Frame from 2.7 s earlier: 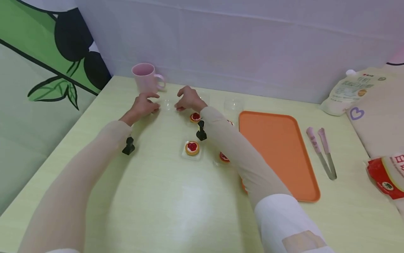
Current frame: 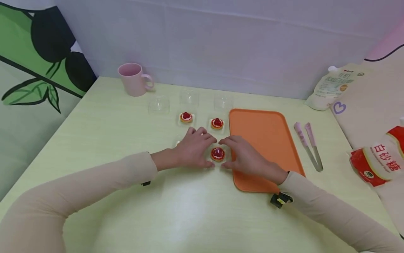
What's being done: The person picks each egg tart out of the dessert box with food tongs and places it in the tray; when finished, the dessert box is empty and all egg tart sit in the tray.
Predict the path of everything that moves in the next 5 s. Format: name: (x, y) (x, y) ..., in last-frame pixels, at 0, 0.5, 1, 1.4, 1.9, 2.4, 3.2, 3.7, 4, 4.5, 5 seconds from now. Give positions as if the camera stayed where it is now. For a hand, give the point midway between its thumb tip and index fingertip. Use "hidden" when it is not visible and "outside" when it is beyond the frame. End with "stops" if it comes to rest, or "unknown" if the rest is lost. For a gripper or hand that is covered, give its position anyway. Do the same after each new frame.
clear plastic lid: (218, 153) (218, 152) (218, 152) (218, 152) (219, 149) (222, 145) (231, 139) (230, 139) (218, 126) (207, 119) (195, 110)
left hand: (209, 154) (210, 154) (209, 153) (209, 152) (208, 152) (210, 151) (213, 148) (212, 143) (206, 121) (198, 112) (183, 103)
right hand: (214, 155) (214, 155) (214, 155) (214, 153) (213, 151) (217, 145) (227, 140) (224, 138) (217, 131) (209, 117) (198, 105)

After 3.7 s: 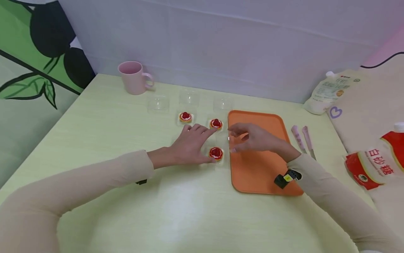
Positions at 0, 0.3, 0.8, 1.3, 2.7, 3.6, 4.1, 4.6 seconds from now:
clear plastic lid: (230, 140) (218, 127) (208, 120) (196, 110) (151, 125) (150, 125) (150, 127) hidden
left hand: (211, 143) (206, 121) (199, 112) (184, 102) (136, 120) (133, 121) (126, 114) (152, 110)
right hand: (224, 139) (217, 131) (209, 118) (198, 105) (153, 118) (152, 118) (168, 106) (233, 91)

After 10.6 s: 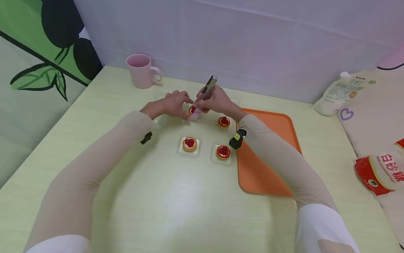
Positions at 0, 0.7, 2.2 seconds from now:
pink-tipped metal tongs: (203, 98) (242, 88) (276, 111)
egg tart with red topping: (194, 112) (222, 103) (256, 122)
right hand: (191, 102) (225, 92) (259, 112)

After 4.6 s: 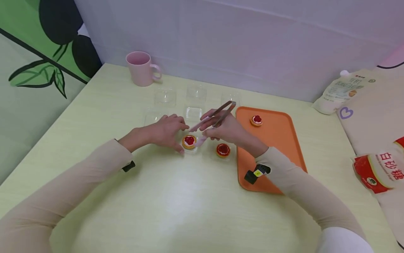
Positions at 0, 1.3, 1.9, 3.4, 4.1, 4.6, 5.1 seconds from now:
pink-tipped metal tongs: (213, 121) (207, 126) (250, 110) (291, 112) (297, 110) (290, 110) (266, 124)
egg tart with red topping: (189, 142) (190, 142) (225, 122) (269, 123) stops
left hand: (181, 141) (182, 142) (181, 141) (180, 141) (180, 141) (185, 136) (211, 143)
right hand: (196, 127) (190, 134) (230, 114) (274, 112) (278, 110) (269, 109) (245, 126)

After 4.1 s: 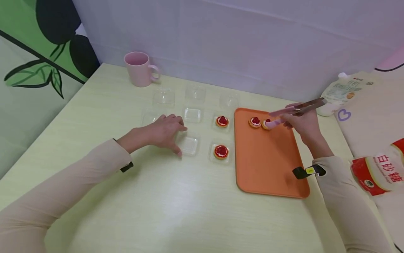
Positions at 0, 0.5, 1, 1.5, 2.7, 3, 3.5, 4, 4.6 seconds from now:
pink-tipped metal tongs: (296, 112) (289, 112) (265, 125) (245, 137) (252, 134) (278, 124) (277, 125) (278, 125) (285, 123)
egg tart with red topping: (221, 152) (221, 152) (221, 152) (221, 152) (230, 146) (250, 132) (255, 134) stops
left hand: (179, 142) (183, 138) (210, 144) (213, 150) stops
right hand: (277, 111) (268, 110) (244, 127) (228, 143) (234, 138) (254, 125) (258, 126) (258, 126) (264, 122)

